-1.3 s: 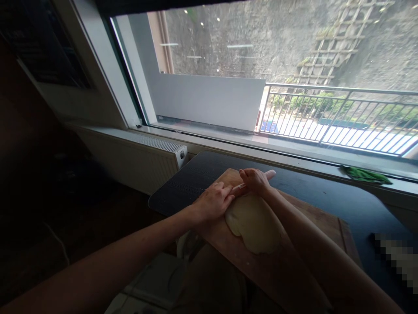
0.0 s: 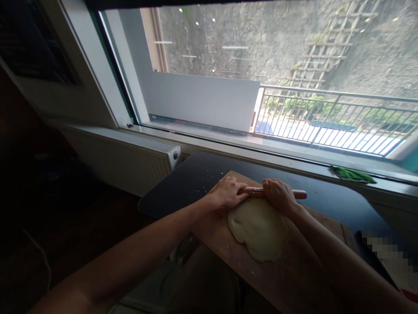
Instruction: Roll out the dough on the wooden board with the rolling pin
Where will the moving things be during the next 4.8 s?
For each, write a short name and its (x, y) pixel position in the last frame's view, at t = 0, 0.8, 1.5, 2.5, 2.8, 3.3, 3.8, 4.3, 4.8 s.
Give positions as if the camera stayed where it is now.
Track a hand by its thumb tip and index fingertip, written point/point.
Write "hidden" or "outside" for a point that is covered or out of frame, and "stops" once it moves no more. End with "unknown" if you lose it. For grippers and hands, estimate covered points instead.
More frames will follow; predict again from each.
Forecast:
wooden rolling pin: (263, 191) (261, 191) (296, 202) (252, 176) (250, 175) (246, 180) (235, 177) (236, 179) (227, 174)
flat round of dough: (257, 229) (257, 229) (256, 220) (245, 203) (244, 204) (245, 207) (241, 205) stops
wooden cutting board: (274, 246) (274, 246) (281, 247) (252, 215) stops
left hand: (247, 196)/(247, 190) (243, 191)/(245, 191) outside/(300, 273) (242, 221)/(236, 192) (242, 222)/(235, 192) (239, 210)/(230, 190) (225, 184)/(227, 178) (237, 182)/(240, 172) (234, 180)/(234, 173)
right hand: (264, 182)/(265, 191) (260, 181)/(263, 191) (278, 199)/(288, 203) (240, 169)/(244, 173) (239, 169)/(242, 173) (236, 172)/(240, 177) (235, 171)/(236, 176) (244, 205)/(252, 189) (243, 203)/(252, 188)

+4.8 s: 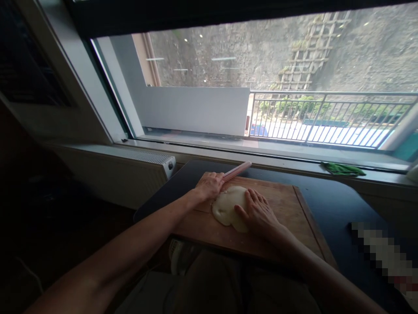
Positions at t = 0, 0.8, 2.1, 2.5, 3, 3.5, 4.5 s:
wooden rolling pin: (221, 180) (240, 182) (249, 184) (259, 194) (272, 197) (264, 203) (335, 209)
flat round of dough: (234, 208) (235, 209) (237, 210) (242, 210) stops
left hand: (228, 185)/(229, 177) (233, 183)/(236, 179) (235, 185)/(240, 181) (237, 194)/(238, 191) stops
right hand: (238, 206)/(246, 191) (238, 206)/(246, 191) (250, 183)/(247, 182) (259, 192)/(258, 189) (264, 198)/(266, 198) (262, 202)/(266, 203) (329, 213)/(316, 206)

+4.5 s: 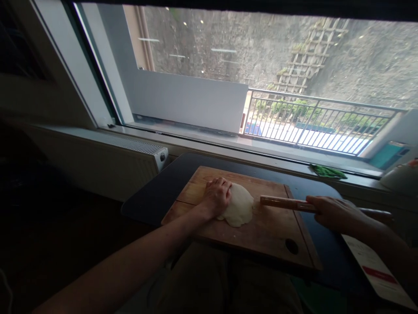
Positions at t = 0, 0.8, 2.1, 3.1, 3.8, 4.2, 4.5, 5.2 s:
wooden rolling pin: (321, 208) (306, 208) (318, 258) (298, 258) (290, 248) (302, 257) (297, 255) (296, 242)
left hand: (230, 191)/(232, 188) (229, 191)/(232, 189) (240, 198)/(238, 186) (245, 210)/(243, 189) (244, 210)/(242, 190) unknown
right hand: (316, 212)/(304, 205) (313, 211)/(302, 210) (316, 258)/(306, 253) (280, 255)/(283, 253) (271, 251)/(274, 250) (290, 257)/(288, 254) (277, 255)/(280, 253) (281, 246)/(285, 247)

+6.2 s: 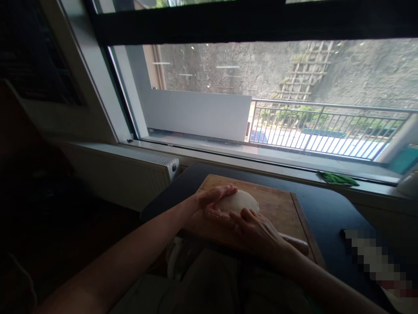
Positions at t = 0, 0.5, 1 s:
wooden rolling pin: (252, 229) (251, 229) (234, 202)
flat round of dough: (238, 204) (239, 203) (232, 213)
left hand: (233, 186)/(240, 190) (233, 183)/(240, 187) (214, 204)/(211, 202)
right hand: (238, 233)/(231, 220) (231, 231)/(225, 218) (228, 203)/(226, 199)

